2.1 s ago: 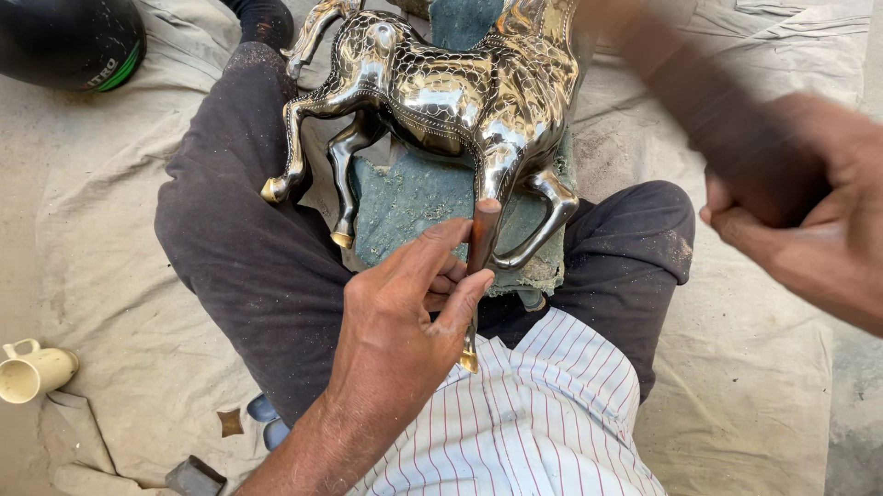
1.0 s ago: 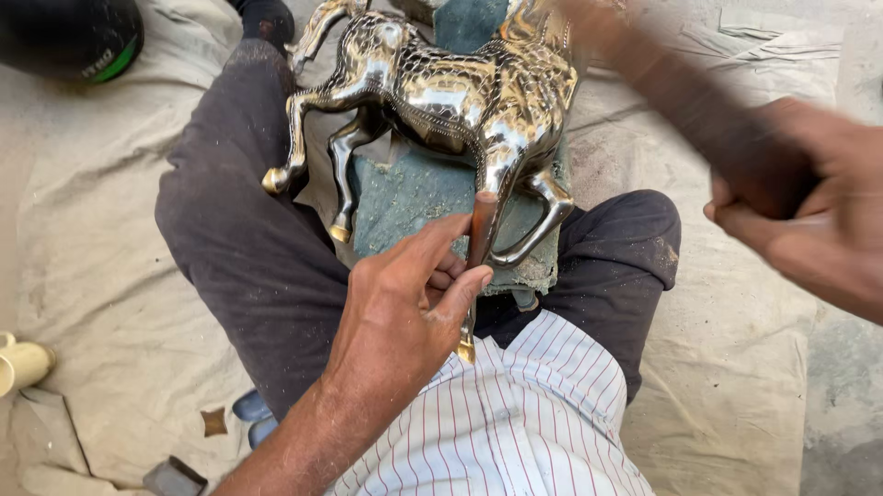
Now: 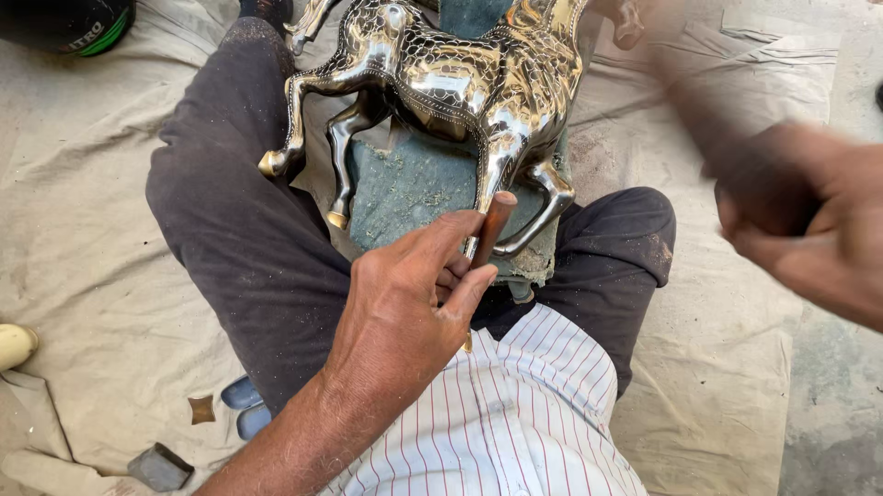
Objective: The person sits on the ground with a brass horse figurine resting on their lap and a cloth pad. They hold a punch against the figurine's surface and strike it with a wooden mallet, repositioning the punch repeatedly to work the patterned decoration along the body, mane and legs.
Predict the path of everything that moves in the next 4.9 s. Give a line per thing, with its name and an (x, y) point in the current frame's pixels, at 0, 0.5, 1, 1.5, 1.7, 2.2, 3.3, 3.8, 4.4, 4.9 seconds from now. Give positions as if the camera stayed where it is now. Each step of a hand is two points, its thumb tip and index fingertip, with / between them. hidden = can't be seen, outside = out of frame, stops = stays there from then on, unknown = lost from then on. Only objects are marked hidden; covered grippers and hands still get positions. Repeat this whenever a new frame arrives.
small metal punch: (491, 229) (495, 233) (501, 246) (503, 254) (499, 248) (502, 235) (513, 243) (513, 250) (481, 240) (506, 245)
flat wooden mallet stick: (720, 131) (801, 119) (658, 202) (718, 177) (824, 184) (767, 136) (706, 211) (855, 159) (849, 140) (875, 230)
left hand: (491, 281)/(484, 219) (497, 286)/(487, 221) (493, 294)/(490, 230) (491, 300)/(493, 238) (493, 299)/(491, 238) (494, 288)/(496, 232) (506, 292)/(508, 233) (501, 296)/(512, 241) (481, 292)/(482, 218) (497, 294)/(502, 231)
right hand: (708, 225)/(704, 180) (724, 229)/(717, 177) (718, 256)/(705, 209) (712, 268)/(718, 224) (714, 231)/(731, 197) (709, 258)/(730, 215) (740, 268)/(743, 224) (752, 271)/(753, 229) (747, 236)/(771, 185) (791, 218)/(840, 163)

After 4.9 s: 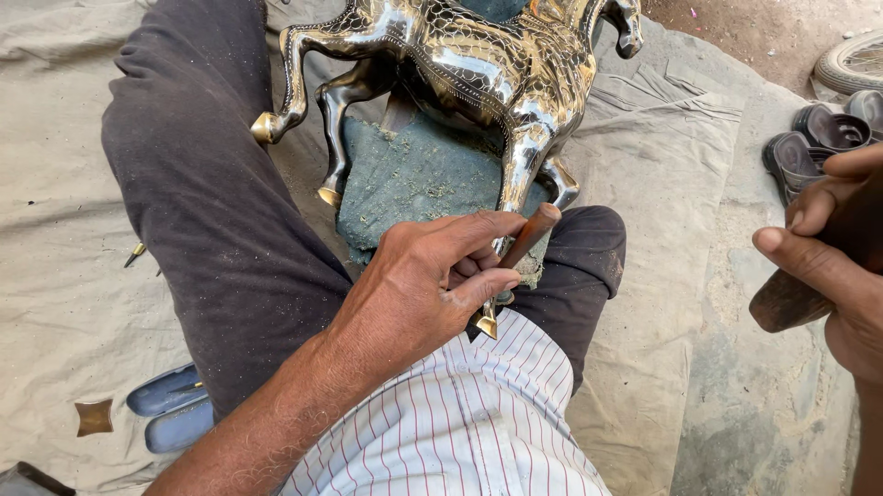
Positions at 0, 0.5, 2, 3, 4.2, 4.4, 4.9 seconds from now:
brass horse figurine: (472, 61) (472, 61) (472, 61) (472, 61) (472, 61) (472, 61) (457, 92)
small metal punch: (527, 237) (531, 240) (430, 179) (505, 151) (524, 163) (411, 100) outside
flat wooden mallet stick: (835, 255) (830, 260) (558, 266) (761, 148) (620, 131) (651, 183) (551, 315)
left hand: (513, 287)/(524, 222) (518, 291)/(530, 225) (444, 209)/(434, 171) (511, 195)/(503, 130) (521, 204)/(524, 135) (435, 138)/(413, 79) (306, 7)/outside
right hand: (766, 238)/(815, 194) (759, 251)/(799, 205) (524, 302)/(533, 272) (650, 216)/(681, 174) (686, 180)/(672, 152) (603, 243)/(624, 205) (545, 308)/(566, 260)

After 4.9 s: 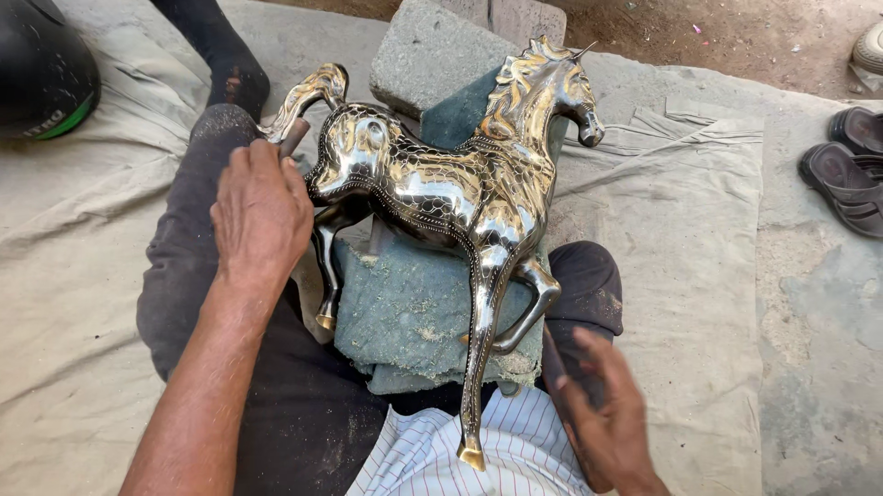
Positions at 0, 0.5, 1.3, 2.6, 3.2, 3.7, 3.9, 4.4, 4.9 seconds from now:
brass horse figurine: (439, 190) (444, 186) (325, 287) (324, 298) (308, 299) (283, 283) stops
small metal punch: (291, 141) (269, 126) (206, 184) (216, 198) (221, 237) (243, 283) (290, 248) (322, 233) (328, 232)
flat wooden mallet stick: (566, 393) (574, 412) (574, 412) hidden hidden hidden hidden (626, 319) (570, 100)
left hand: (293, 150)/(277, 146) (285, 126)/(286, 142) (216, 180)/(211, 174) (225, 176)/(225, 186) (232, 202)/(242, 216) (262, 293)/(258, 263) (311, 281)/(307, 245) (341, 264)/(324, 221) (347, 271)/(319, 218)
right hand: (563, 380)/(579, 327) (535, 294)/(543, 270) (360, 430)/(375, 401) (512, 277)/(515, 249) (493, 273)/(490, 259) (483, 253)/(493, 229) (518, 232)/(537, 206) (671, 304)/(751, 275) (539, 204)/(552, 165)

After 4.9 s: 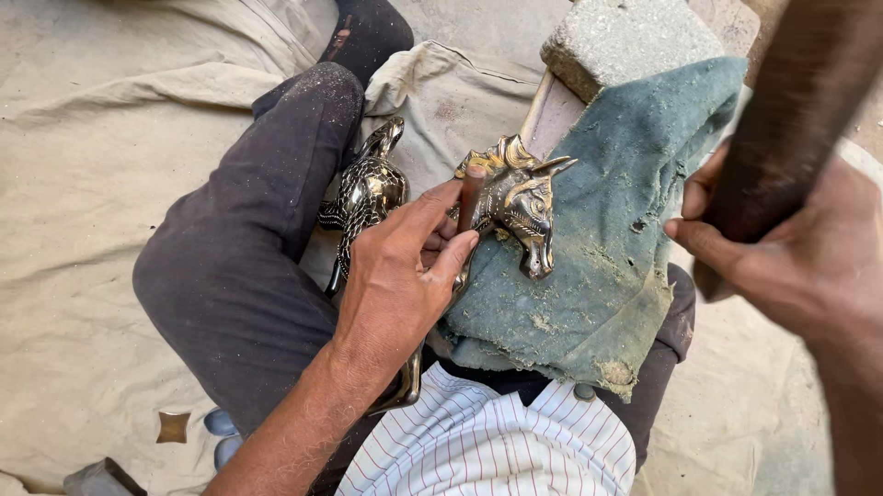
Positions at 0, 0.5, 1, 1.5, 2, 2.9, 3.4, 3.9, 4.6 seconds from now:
small metal punch: (468, 200) (472, 208) (477, 208) (472, 207) (468, 206) (467, 217) (473, 228) (475, 232) (476, 239)
flat wooden mallet stick: (780, 138) (616, 171) (662, 110) (597, 157) (579, 119) (595, 164) (591, 132) (633, 106) (673, 117)
left hand: (475, 244)/(464, 183) (475, 250)/(464, 194) (476, 254)/(466, 195) (474, 255)/(465, 199) (474, 254)/(467, 195) (475, 261)/(461, 206) (477, 268)/(464, 212) (477, 275)/(468, 216) (475, 284)/(466, 227)
right hand: (677, 228)/(704, 193) (709, 210)/(683, 190) (688, 134)/(652, 129) (675, 213)/(663, 182) (650, 205)/(648, 179) (708, 206)/(692, 190) (663, 215)/(641, 179) (636, 214)/(641, 173) (663, 242)/(668, 194)

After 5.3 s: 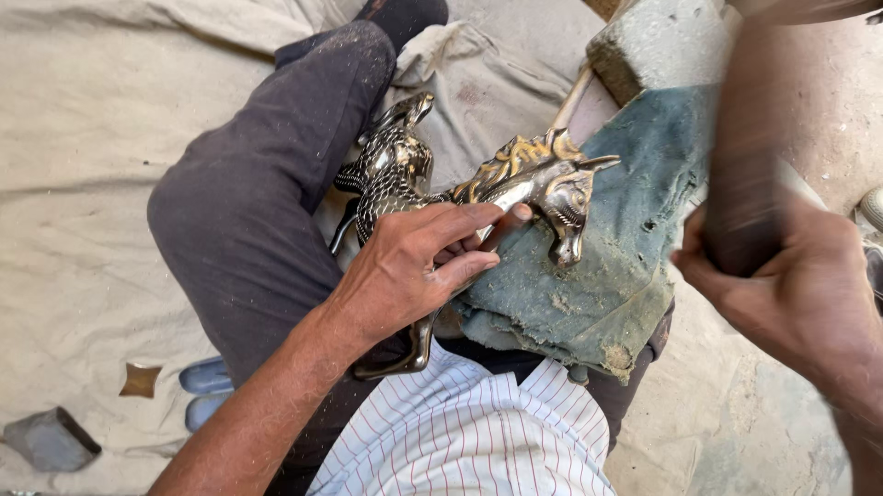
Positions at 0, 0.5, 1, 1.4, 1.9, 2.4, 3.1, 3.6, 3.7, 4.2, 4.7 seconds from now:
small metal punch: (505, 229) (499, 238) (501, 236) (501, 241) (502, 237) (499, 236) (496, 237) (495, 237) (492, 247) (491, 249) (484, 258)
flat wooden mallet stick: (752, 145) (620, 229) (656, 205) (625, 229) (699, 219) (676, 224) (723, 219) (727, 215) (607, 258) (629, 245) (649, 242)
left hand: (497, 265)/(502, 204) (494, 269)/(504, 213) (491, 272)/(506, 218) (487, 274)/(501, 222) (482, 275)/(504, 222) (481, 275)/(511, 222) (476, 277)/(511, 220) (476, 278)/(504, 223) (480, 277)/(497, 228) (477, 281)/(495, 233) (473, 284)/(494, 234)
right hand: (681, 252)/(703, 234) (691, 274)/(692, 246) (666, 277)/(690, 245) (674, 292)/(681, 261) (638, 288)/(672, 270) (630, 292)/(662, 272) (628, 298)/(647, 289) (632, 297)/(652, 291) (619, 320)/(639, 305) (627, 324)/(662, 307) (633, 319)/(677, 310)

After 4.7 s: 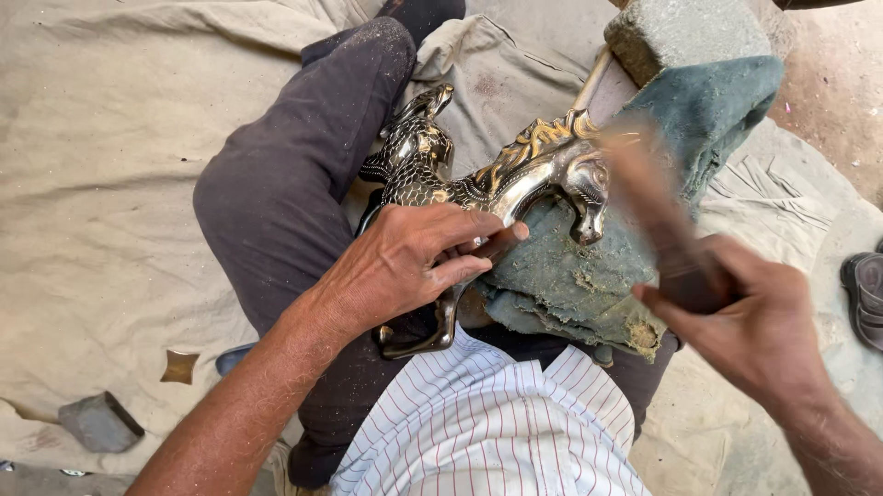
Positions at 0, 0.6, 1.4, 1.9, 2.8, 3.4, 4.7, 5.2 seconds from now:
small metal punch: (501, 242) (499, 236) (499, 234) (335, 178) (504, 151) (507, 156) (506, 165) (503, 172)
flat wooden mallet stick: (665, 227) (675, 224) (787, 247) (783, 362) (852, 192) (795, 7) (611, 109) (589, 110)
left hand: (491, 269)/(510, 219) (483, 266)/(496, 217) (482, 268)/(498, 222) (372, 211)/(349, 172) (518, 191)/(506, 138) (522, 196)/(505, 158) (517, 205)/(505, 156) (515, 210)/(501, 165)
right hand: (652, 304)/(696, 294) (643, 300)/(684, 284) (688, 264)/(712, 254) (720, 327)/(765, 329) (767, 211)/(812, 163) (769, 112)/(757, 90) (740, 139)/(711, 103) (722, 136)/(702, 95)

